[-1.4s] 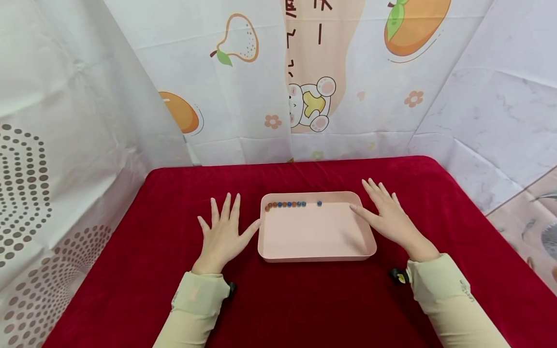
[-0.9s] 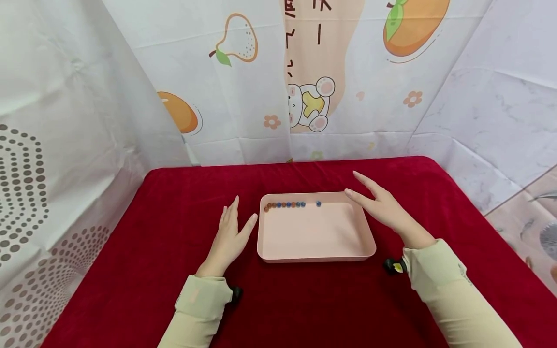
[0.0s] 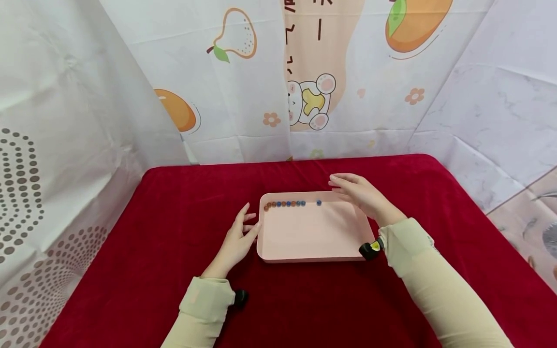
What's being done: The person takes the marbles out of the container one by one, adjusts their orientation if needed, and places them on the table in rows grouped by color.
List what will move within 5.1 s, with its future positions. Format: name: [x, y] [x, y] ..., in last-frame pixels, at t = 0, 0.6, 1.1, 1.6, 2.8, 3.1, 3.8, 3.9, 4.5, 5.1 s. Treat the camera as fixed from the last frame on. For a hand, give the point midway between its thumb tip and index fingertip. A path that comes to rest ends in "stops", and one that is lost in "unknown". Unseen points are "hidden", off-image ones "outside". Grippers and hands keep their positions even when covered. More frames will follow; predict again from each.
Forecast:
blue glass marble: [319, 203] [319, 203] [319, 203] [319, 203] hidden hidden hidden hidden hidden [309, 192]
right hand: [331, 177] [323, 185] [318, 192] [318, 198] [310, 205] [309, 206] [317, 207] [315, 207] [312, 196] [307, 195]

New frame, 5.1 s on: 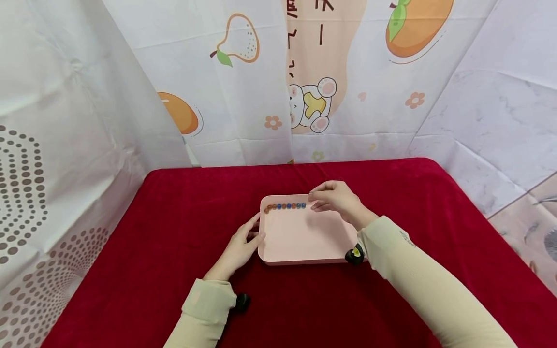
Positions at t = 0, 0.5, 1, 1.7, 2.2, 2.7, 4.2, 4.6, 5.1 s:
blue glass marble: [310, 194] [302, 203] [298, 228] [296, 252] [294, 263] [298, 275] [302, 284] stops
right hand: [308, 197] [301, 207] [295, 231] [294, 257] [292, 270] [296, 283] [298, 290] stops

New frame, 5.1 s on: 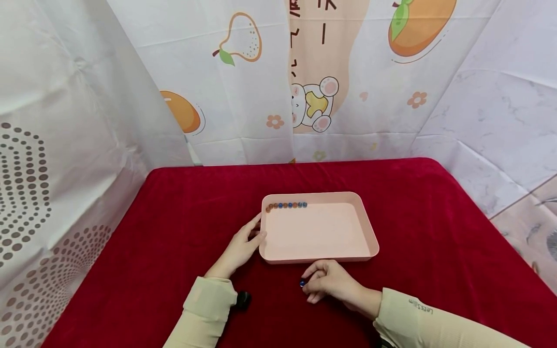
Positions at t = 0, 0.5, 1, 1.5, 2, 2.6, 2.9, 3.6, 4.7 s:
right hand: [301, 288] [304, 290] [305, 271] [306, 252] [306, 235] [303, 215] [302, 206] [302, 194] [303, 197]

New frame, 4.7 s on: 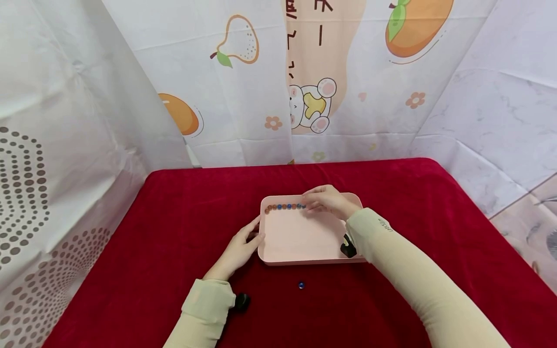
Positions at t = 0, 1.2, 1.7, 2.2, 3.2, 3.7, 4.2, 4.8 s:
blue-grey glass marble: [304, 206] hidden hidden hidden [303, 206] [302, 205] [301, 201] [306, 191]
right hand: [301, 199] [300, 204] [299, 206] [300, 208] [299, 209] [299, 210] [298, 203] [305, 193]

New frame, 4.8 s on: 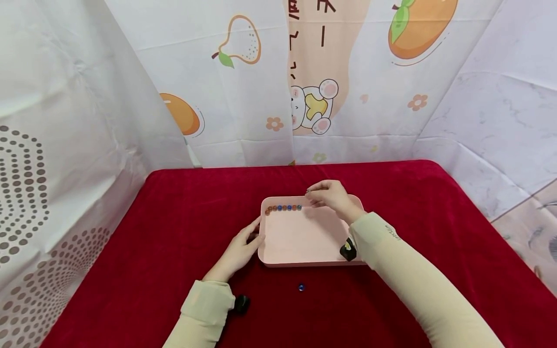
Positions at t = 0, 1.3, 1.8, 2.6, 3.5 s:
blue-grey glass marble: [307, 192] [314, 208] [315, 224] [321, 240] [321, 265]
right hand: [305, 194] [311, 212] [312, 229] [320, 245] [319, 273]

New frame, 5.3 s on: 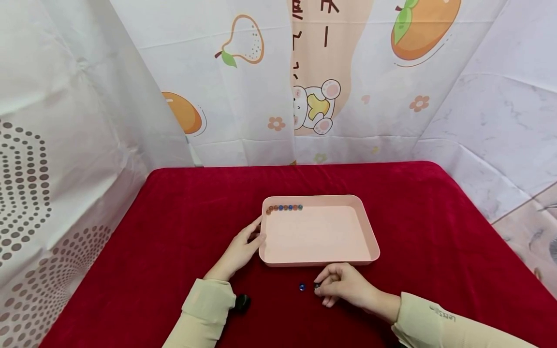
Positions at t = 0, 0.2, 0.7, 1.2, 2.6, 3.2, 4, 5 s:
right hand: [315, 293] [314, 293] [312, 293] [315, 294] [312, 244] [305, 217] [300, 192] [299, 195]

